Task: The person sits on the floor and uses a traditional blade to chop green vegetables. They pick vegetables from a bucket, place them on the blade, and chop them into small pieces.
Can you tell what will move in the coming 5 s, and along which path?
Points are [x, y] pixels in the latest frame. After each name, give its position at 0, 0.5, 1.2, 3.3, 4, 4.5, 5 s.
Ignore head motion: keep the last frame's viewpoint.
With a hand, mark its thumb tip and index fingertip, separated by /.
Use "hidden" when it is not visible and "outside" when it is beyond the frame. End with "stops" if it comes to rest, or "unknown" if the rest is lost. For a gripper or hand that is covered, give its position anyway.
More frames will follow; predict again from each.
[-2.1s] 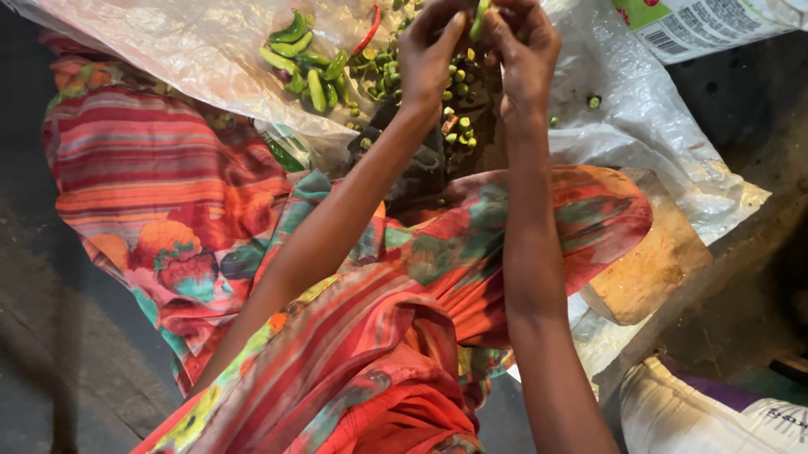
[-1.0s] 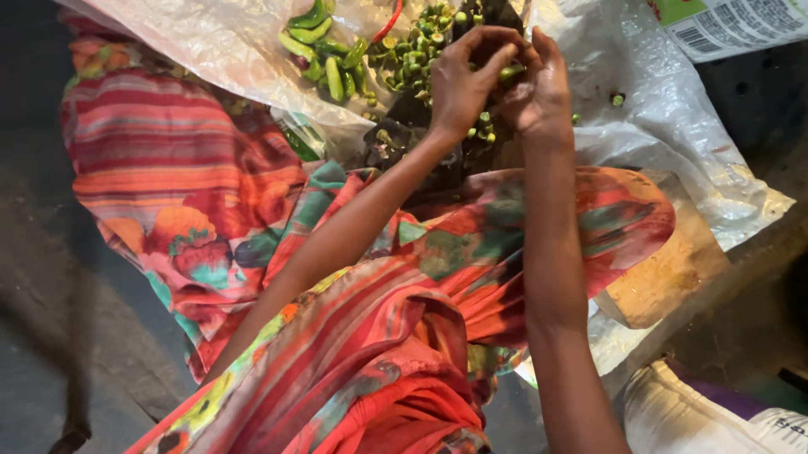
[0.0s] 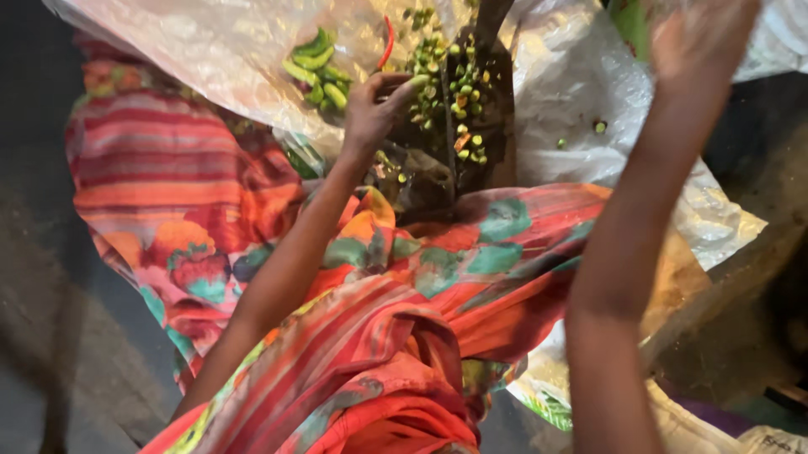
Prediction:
small green gourd: [412, 84] [481, 95] hidden hidden hidden [495, 25] [498, 34]
left hand: [410, 84]/[409, 77] [473, 92]/[460, 63] [488, 19]/[475, 25] [466, 21]/[458, 33] [470, 13]/[466, 14] [478, 31]/[482, 21] [486, 22]/[469, 41]
right hand: [694, 5]/[678, 2] [484, 104]/[495, 83] [524, 23]/[529, 27] [514, 22]/[505, 20] [504, 24]/[498, 25] [501, 34]/[502, 22] [524, 23]/[532, 20]

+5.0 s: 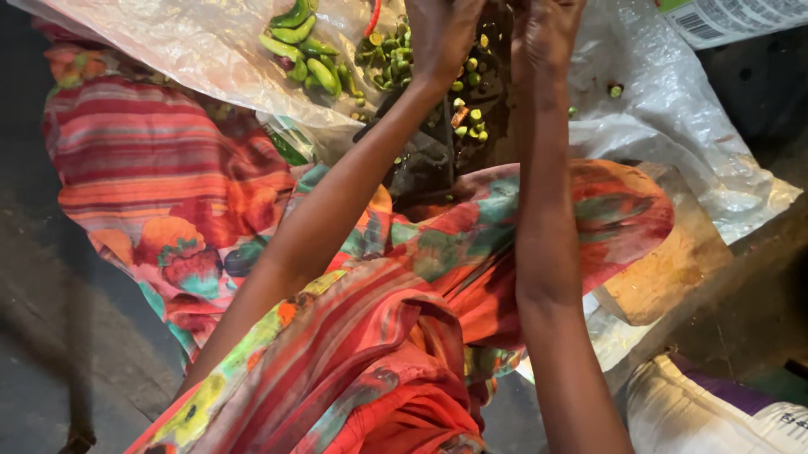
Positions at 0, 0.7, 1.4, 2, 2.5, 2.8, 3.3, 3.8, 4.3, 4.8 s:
small green gourd: outside [497, 7] [480, 8] [478, 7] [477, 7] [476, 7] [477, 10] [485, 6] [523, 25] outside
left hand: outside/[463, 6] outside [435, 6]/outside outside outside outside/[462, 1] [467, 0]/outside outside [512, 32]/[505, 20] [309, 34]/[295, 9]
right hand: outside outside [479, 16]/[489, 14] outside outside outside [517, 14]/outside outside [542, 11]/[519, 7] outside

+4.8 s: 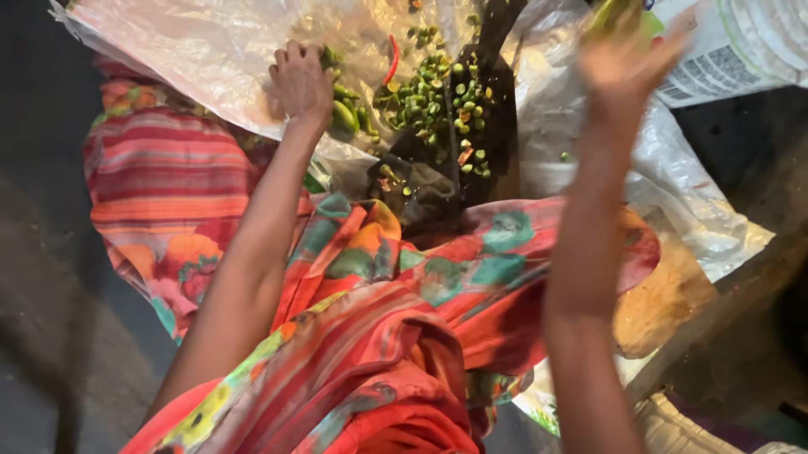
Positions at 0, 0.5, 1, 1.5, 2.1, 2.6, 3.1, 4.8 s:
curved green gourd: [323, 58] [411, 71] [499, 74] [503, 66] [506, 59] [509, 53] hidden hidden
left hand: [328, 72]/[317, 50] [423, 77]/[411, 60] [464, 69]/[471, 61] [493, 34]/[483, 44] [475, 43]/[471, 56] [479, 48]/[478, 39] [478, 42]/[477, 44] [479, 45]/[471, 57]
right hand: [665, 41]/[671, 3] [574, 62]/[573, 52] [503, 87]/[510, 65] [525, 41]/[527, 43] [503, 47]/[512, 49] [529, 41]/[533, 36] [533, 30]/[540, 26] [523, 54]/[544, 39]

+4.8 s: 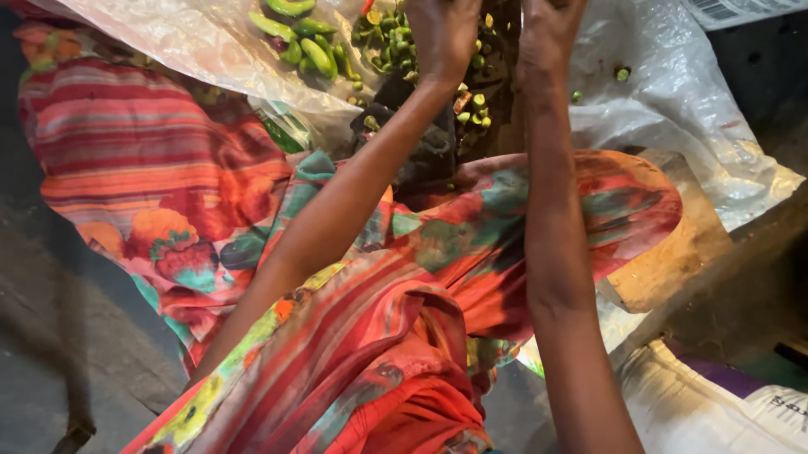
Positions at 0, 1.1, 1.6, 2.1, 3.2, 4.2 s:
curved green gourd: hidden hidden outside outside [487, 8] outside

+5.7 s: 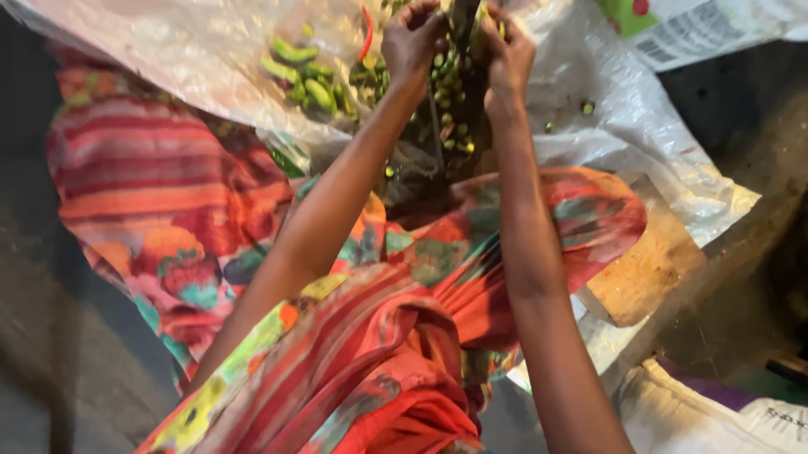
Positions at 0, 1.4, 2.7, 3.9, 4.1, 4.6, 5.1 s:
left hand: [444, 9]/[442, 5] [327, 105]/[318, 97] [284, 93]/[290, 87] [290, 89]/[298, 83] stops
right hand: [487, 25]/[485, 11] outside [744, 70]/[749, 52] [726, 78]/[737, 70] [734, 80]/[743, 71] outside [760, 52]/[764, 31]

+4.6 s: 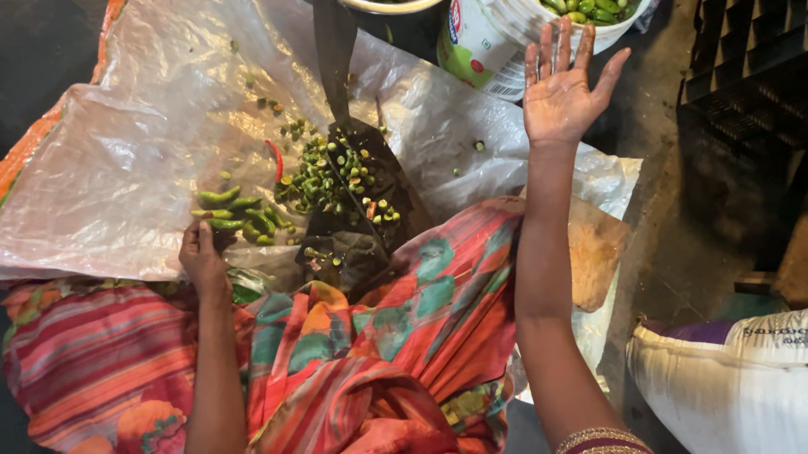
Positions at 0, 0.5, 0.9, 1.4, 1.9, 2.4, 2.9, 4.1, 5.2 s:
plump green gourd: hidden hidden hidden hidden hidden [329, 121] [328, 100] [348, 131] [328, 116]
left hand: [204, 222]/[211, 214] [204, 221]/[210, 212] [209, 221]/[215, 214] [210, 220]/[215, 213] [276, 181]/[272, 169] [305, 140]/[299, 124] [310, 110]/[305, 105] [304, 145]/[304, 139] [320, 126]/[313, 119]
right hand: [628, 58]/[589, 23] [545, 54]/[540, 39] [463, 107]/[460, 86] [449, 139]/[446, 112] [389, 141]/[387, 130] [339, 126]/[338, 106] [335, 105]/[340, 93] [342, 129]/[344, 115] [339, 131]/[329, 103]

